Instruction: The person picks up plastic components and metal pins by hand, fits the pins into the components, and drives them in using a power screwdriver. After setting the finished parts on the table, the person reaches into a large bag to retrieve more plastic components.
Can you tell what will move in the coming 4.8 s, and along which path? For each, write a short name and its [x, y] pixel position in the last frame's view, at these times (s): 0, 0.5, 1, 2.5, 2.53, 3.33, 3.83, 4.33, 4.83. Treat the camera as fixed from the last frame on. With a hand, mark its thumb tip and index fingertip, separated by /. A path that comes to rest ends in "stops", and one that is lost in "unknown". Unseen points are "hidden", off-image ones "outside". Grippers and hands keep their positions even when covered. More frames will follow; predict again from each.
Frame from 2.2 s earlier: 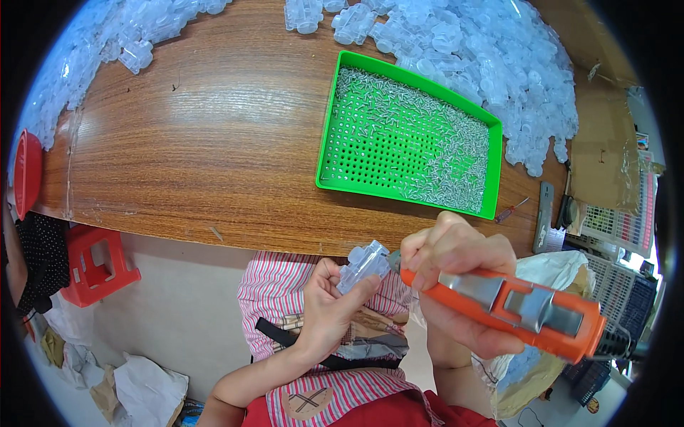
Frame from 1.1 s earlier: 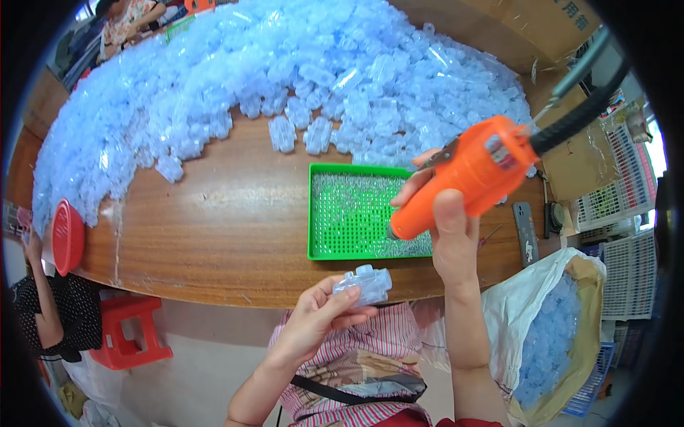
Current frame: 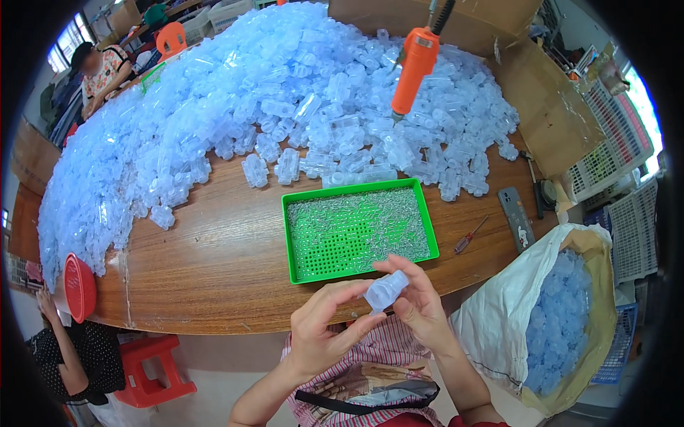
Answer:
clear bluish plastic component: [386, 290] [490, 311] hidden hidden hidden hidden hidden hidden hidden
clear bluish plastic component: [254, 171] [254, 171] [254, 171] [254, 171] [254, 171] [254, 171] [254, 171] [254, 168] [328, 262]
left hand: [377, 319]/[364, 287] [402, 357]/[412, 316] unknown
right hand: [398, 303]/[390, 259] [481, 325]/[500, 294] [433, 346]/[437, 329] [391, 248]/[377, 248] [390, 244]/[376, 244] [381, 227]/[367, 223] [410, 253]/[402, 247] [442, 253]/[436, 249] [349, 266]/[342, 230]

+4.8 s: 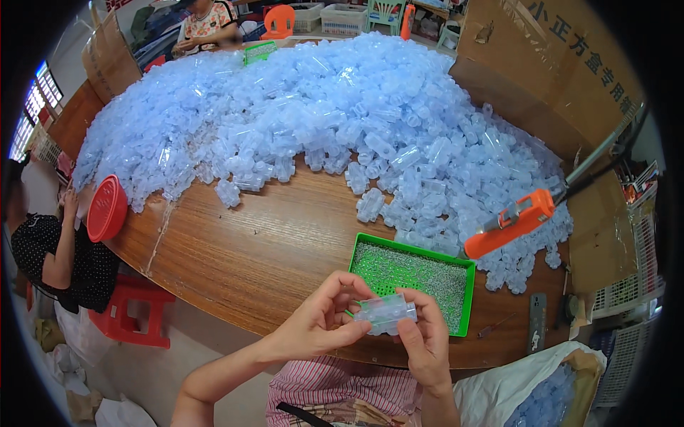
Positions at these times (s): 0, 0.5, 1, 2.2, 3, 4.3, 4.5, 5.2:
orange power screwdriver: [511, 224] [511, 224] [511, 224] [517, 240] [469, 287] [454, 345] [452, 346] [490, 321]
clear bluish plastic component: [386, 314] [390, 318] [391, 314] [391, 339] [395, 333] [396, 334] [396, 333] [387, 341]
left hand: [366, 327]/[367, 297] [370, 334]/[377, 302] [375, 345]/[376, 322] [381, 342]/[389, 335] [387, 339]/[392, 331] [394, 344]/[393, 337] [395, 344]/[394, 336] [380, 350]/[379, 337]
right hand: [399, 323]/[401, 288] [398, 335]/[416, 298] [392, 333]/[394, 299] [520, 233]/[519, 209] [502, 300]/[449, 269] [483, 405]/[446, 337] [474, 407]/[439, 339] [548, 341]/[488, 296]

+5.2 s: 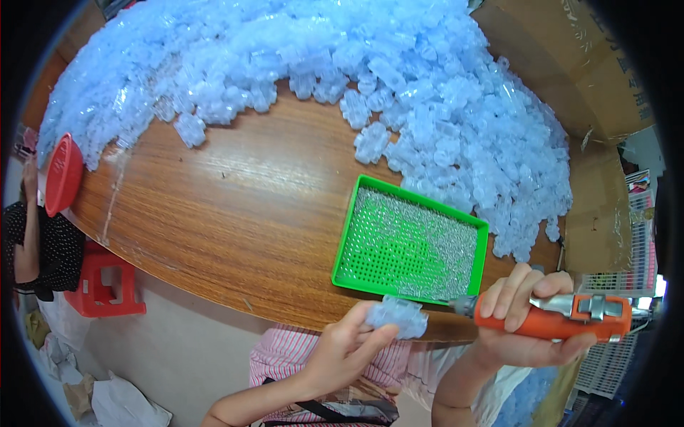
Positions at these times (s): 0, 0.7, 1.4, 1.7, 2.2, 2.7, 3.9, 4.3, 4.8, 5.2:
orange power screwdriver: [547, 316] [545, 280] [535, 294] [510, 293] [507, 293] [503, 295] [475, 360] [512, 345] [546, 309] [542, 308]
clear bluish plastic component: [398, 317] [268, 236] stops
clear bluish plastic component: [372, 142] [377, 137] [374, 290] [390, 311] [399, 309] [398, 304] [401, 303] [401, 302] [298, 225] [302, 213]
left hand: [386, 326]/[382, 307] [380, 149]/[359, 126] [344, 264]/[370, 270] [385, 326]/[387, 309] [398, 329]/[396, 306] [395, 319]/[392, 303] [399, 317]/[400, 300] [400, 316]/[397, 302] [291, 218]/[282, 198] [406, 155]/[380, 139]
right hand: [591, 342]/[538, 280] [567, 275]/[531, 237] [566, 325]/[501, 265] [544, 331]/[482, 267] [544, 332]/[485, 267] [541, 339]/[482, 271] [446, 372]/[453, 353] [547, 401]/[505, 328] [580, 347]/[538, 282] [569, 353]/[529, 280]

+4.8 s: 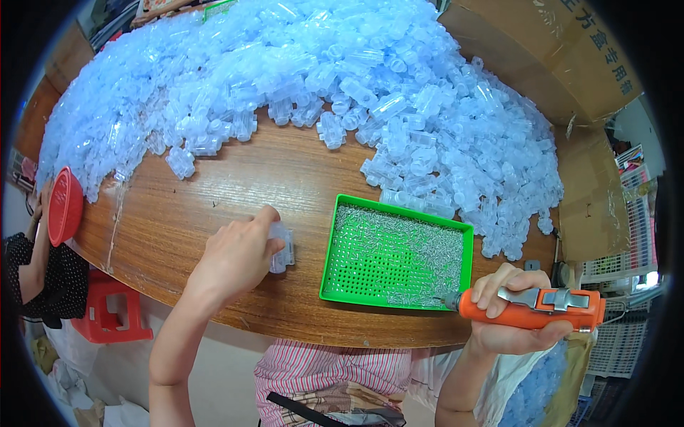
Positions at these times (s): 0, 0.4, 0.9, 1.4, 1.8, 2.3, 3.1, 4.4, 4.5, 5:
orange power screwdriver: [529, 307] [524, 307] [496, 302] [490, 300] [488, 299] [487, 352] [455, 363] [530, 315] [529, 315] [498, 290]
clear bluish plastic component: [280, 247] [281, 230] stops
clear bluish plastic component: [378, 171] [378, 171] [375, 228] [374, 328] [385, 318] [389, 314] [389, 312] [282, 265] stops
clear bluish plastic component: [331, 129] [331, 129] [331, 129] [331, 129] [331, 129] [331, 129] [331, 129] [331, 137] [331, 149] [371, 340]
left hand: [276, 241]/[266, 223] [383, 170]/[357, 157] [380, 239]/[363, 215] [373, 344]/[372, 327] [384, 335]/[380, 316] [385, 328]/[381, 319] [388, 325]/[386, 316] [325, 154]/[322, 112] [330, 164]/[326, 115] [376, 355]/[365, 327]
right hand: [571, 341]/[518, 281] [560, 349]/[507, 280] [530, 338]/[470, 275] [527, 345]/[468, 277] [526, 342]/[467, 277] [487, 375]/[490, 347] [420, 373]/[422, 349] [564, 344]/[515, 289] [562, 343]/[514, 286] [529, 322]/[470, 264]

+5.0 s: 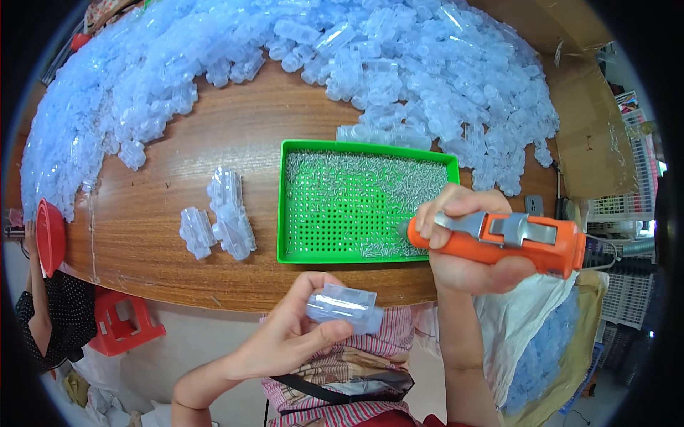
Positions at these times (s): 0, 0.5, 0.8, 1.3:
orange power screwdriver: [494, 238] [484, 227] [482, 235] [474, 330]
clear bluish plastic component: [345, 307] [367, 282] [361, 274] [368, 270]
left hand: [351, 326]/[339, 291] [370, 300]/[365, 272] [366, 287]/[363, 271] [371, 285]/[369, 273]
right hand: [539, 282]/[453, 204] [538, 271]/[453, 198] [542, 285]/[454, 201] outside/[465, 322]

